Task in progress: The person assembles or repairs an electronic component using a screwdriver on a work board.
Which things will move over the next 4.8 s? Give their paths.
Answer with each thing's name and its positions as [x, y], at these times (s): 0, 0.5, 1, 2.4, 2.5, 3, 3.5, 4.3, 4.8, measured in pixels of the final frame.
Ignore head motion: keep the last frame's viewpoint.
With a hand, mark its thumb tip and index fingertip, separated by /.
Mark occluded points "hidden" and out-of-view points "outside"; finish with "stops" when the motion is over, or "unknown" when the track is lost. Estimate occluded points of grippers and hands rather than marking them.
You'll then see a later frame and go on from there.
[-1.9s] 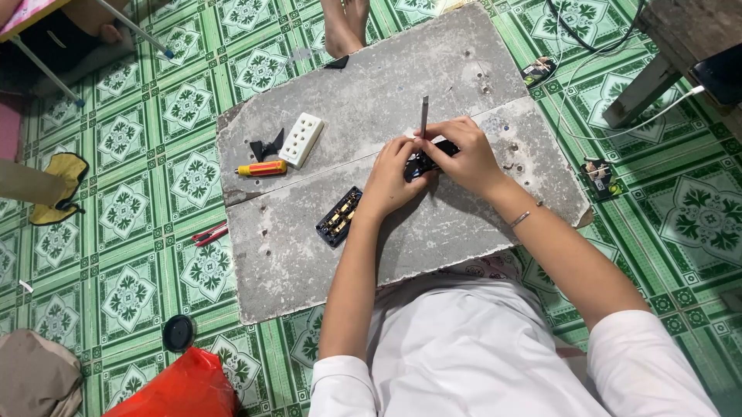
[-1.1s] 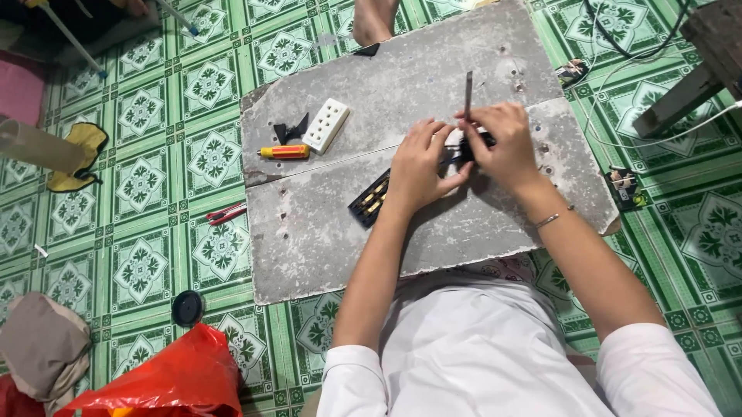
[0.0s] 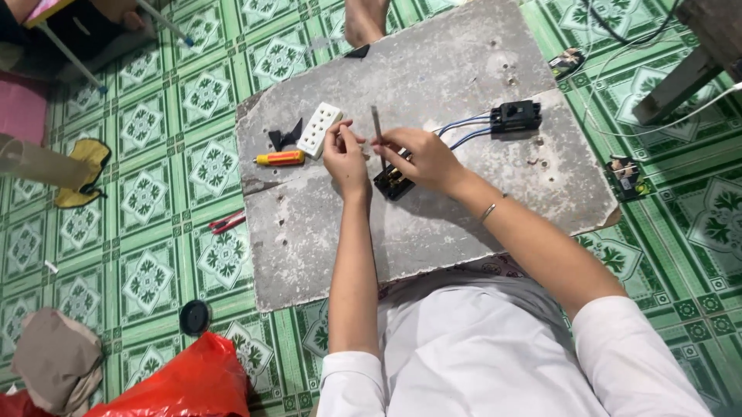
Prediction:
thin metal screwdriver shaft: [379, 137] [388, 134] [385, 139] [380, 145] [380, 146] [382, 140] [416, 111] [406, 133] [408, 128]
left hand: [342, 127]/[352, 124] [342, 130]/[352, 126] [344, 130]/[353, 126] [374, 127]/[378, 121] [372, 126]/[378, 121] [379, 126]/[376, 110] unknown
right hand: [372, 149]/[374, 144] [380, 146]/[375, 144] [378, 149]/[373, 145] [382, 161]/[378, 154] [381, 160]/[377, 155] [382, 155]/[378, 149] [406, 132]/[405, 119] [405, 150]/[395, 139] [404, 154]/[403, 142]

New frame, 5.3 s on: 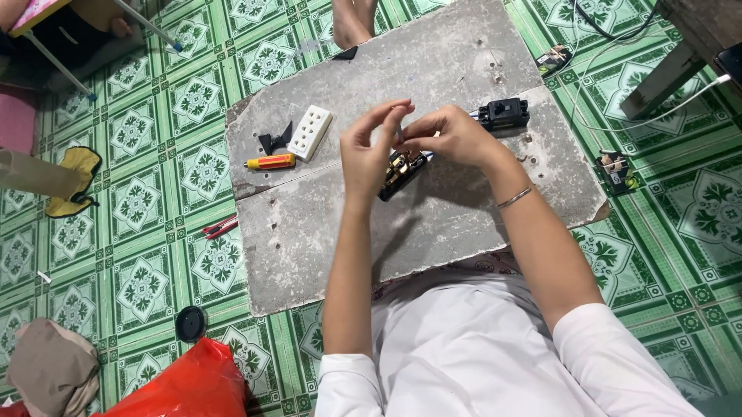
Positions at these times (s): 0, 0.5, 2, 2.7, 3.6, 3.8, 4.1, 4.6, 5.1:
thin metal screwdriver shaft: [400, 132] hidden [395, 129] [388, 124] stops
left hand: [402, 109]/[409, 103] [400, 111]/[404, 105] [371, 132]/[383, 129] [405, 148]/[410, 144] [394, 135]/[394, 124] [393, 133]/[398, 122] [393, 132]/[403, 123] [395, 137]/[396, 130] [393, 138]/[401, 129]
right hand: [401, 150]/[394, 142] [403, 149]/[397, 144] [391, 147]/[393, 138] [388, 136]/[380, 126] [392, 133]/[388, 124] [392, 131]/[384, 122] [396, 126]/[380, 120] [395, 129]/[382, 126] [396, 126]/[375, 123]

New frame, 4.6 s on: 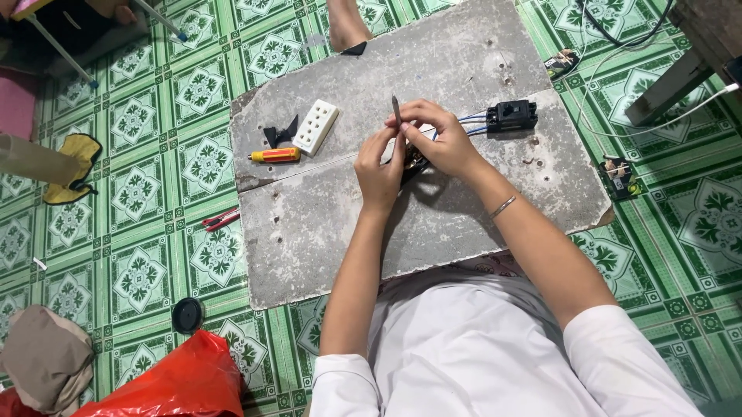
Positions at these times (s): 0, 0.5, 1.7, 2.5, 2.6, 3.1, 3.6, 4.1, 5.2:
thin metal screwdriver shaft: [398, 118] [398, 116] [408, 119] [423, 107] [422, 109] [409, 110] stops
left hand: [402, 134]/[403, 127] [400, 135]/[409, 126] [328, 127]/[348, 113] [316, 128]/[335, 117] [316, 129]/[335, 117] [331, 125]/[342, 118] [352, 123]/[363, 119] [365, 123]/[376, 121] [401, 92]/[405, 90]
right hand: [403, 125]/[390, 122] [404, 123]/[383, 119] [397, 124]/[408, 119] [416, 106]/[421, 105] [414, 108]/[419, 107] [396, 125]/[404, 117] [397, 121]/[395, 116] [395, 123]/[393, 116] [398, 128]/[396, 121]

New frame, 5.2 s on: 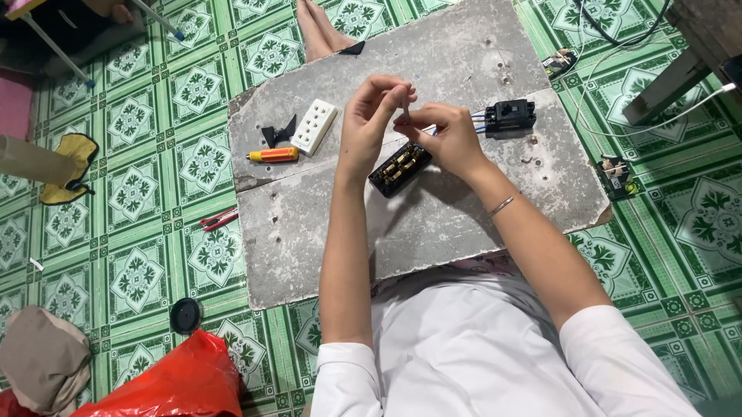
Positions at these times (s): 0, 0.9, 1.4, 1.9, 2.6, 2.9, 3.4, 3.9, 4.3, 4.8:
thin metal screwdriver shaft: [407, 115] [405, 117] [408, 115] [403, 118] [406, 118] [405, 119] [369, 110] [428, 103] [427, 106] [422, 107]
left hand: [402, 92]/[405, 90] [401, 93]/[402, 90] [408, 91]/[409, 87] [397, 90]/[401, 84] [402, 94]/[403, 85] [399, 96]/[400, 85] [354, 105]/[346, 90] [404, 123]/[408, 119] [382, 121]/[388, 110] [412, 133]/[414, 122]
right hand: [398, 129]/[396, 121] [397, 128]/[392, 120] [399, 128]/[395, 120] [397, 132]/[392, 119] [403, 135]/[393, 124] [403, 136]/[393, 125] [398, 127]/[396, 101] [422, 102]/[419, 107] [422, 105]/[418, 110] [414, 109]/[413, 110]

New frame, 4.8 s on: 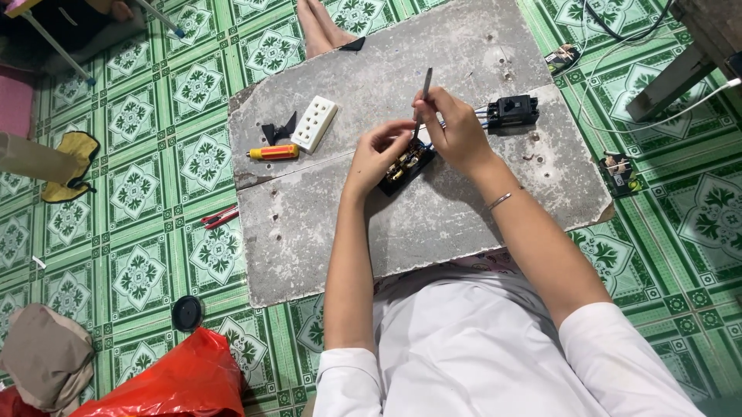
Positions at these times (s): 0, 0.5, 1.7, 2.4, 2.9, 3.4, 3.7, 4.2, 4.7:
thin metal screwdriver shaft: [423, 103] [416, 107] [412, 79] [426, 102] [426, 102] [420, 105] [418, 105] [418, 106] [435, 93]
left hand: [412, 129]/[415, 118] [414, 135]/[419, 125] [416, 136]/[420, 129] [415, 136]/[420, 128] [407, 132]/[418, 125] [408, 132]/[417, 126] [407, 131]/[415, 124] [417, 146]/[423, 132] [402, 125]/[416, 116]
right hand: [415, 105]/[413, 106] [404, 119]/[404, 117] [410, 112]/[422, 68] [414, 103]/[413, 107] [415, 105]/[415, 120] [408, 110]/[412, 123] [407, 110]/[412, 124] [407, 112]/[409, 125] [427, 97]/[420, 114]

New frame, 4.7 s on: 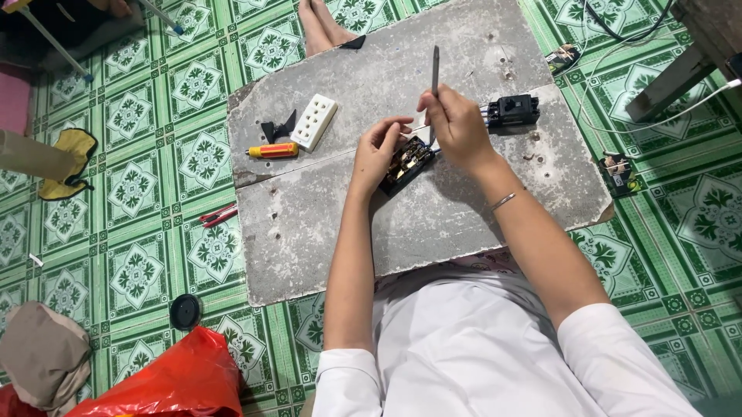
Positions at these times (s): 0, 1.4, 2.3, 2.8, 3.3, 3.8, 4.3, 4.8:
thin metal screwdriver shaft: [434, 93] [433, 116] [425, 111] [420, 118] [420, 124] [417, 124] [417, 117] [416, 109]
left hand: [401, 124]/[415, 115] [407, 132]/[420, 122] [411, 100]/[422, 86] [426, 93]/[429, 92] [419, 92]/[420, 102] [414, 87]/[412, 102] [413, 90]/[412, 98] [410, 85]/[421, 86]
right hand: [426, 97]/[419, 113] [422, 111]/[419, 99] [411, 104]/[411, 113] [410, 109]/[415, 125] [450, 88]/[433, 85] [426, 106]/[416, 110] [406, 114]/[414, 108] [403, 112]/[416, 112]

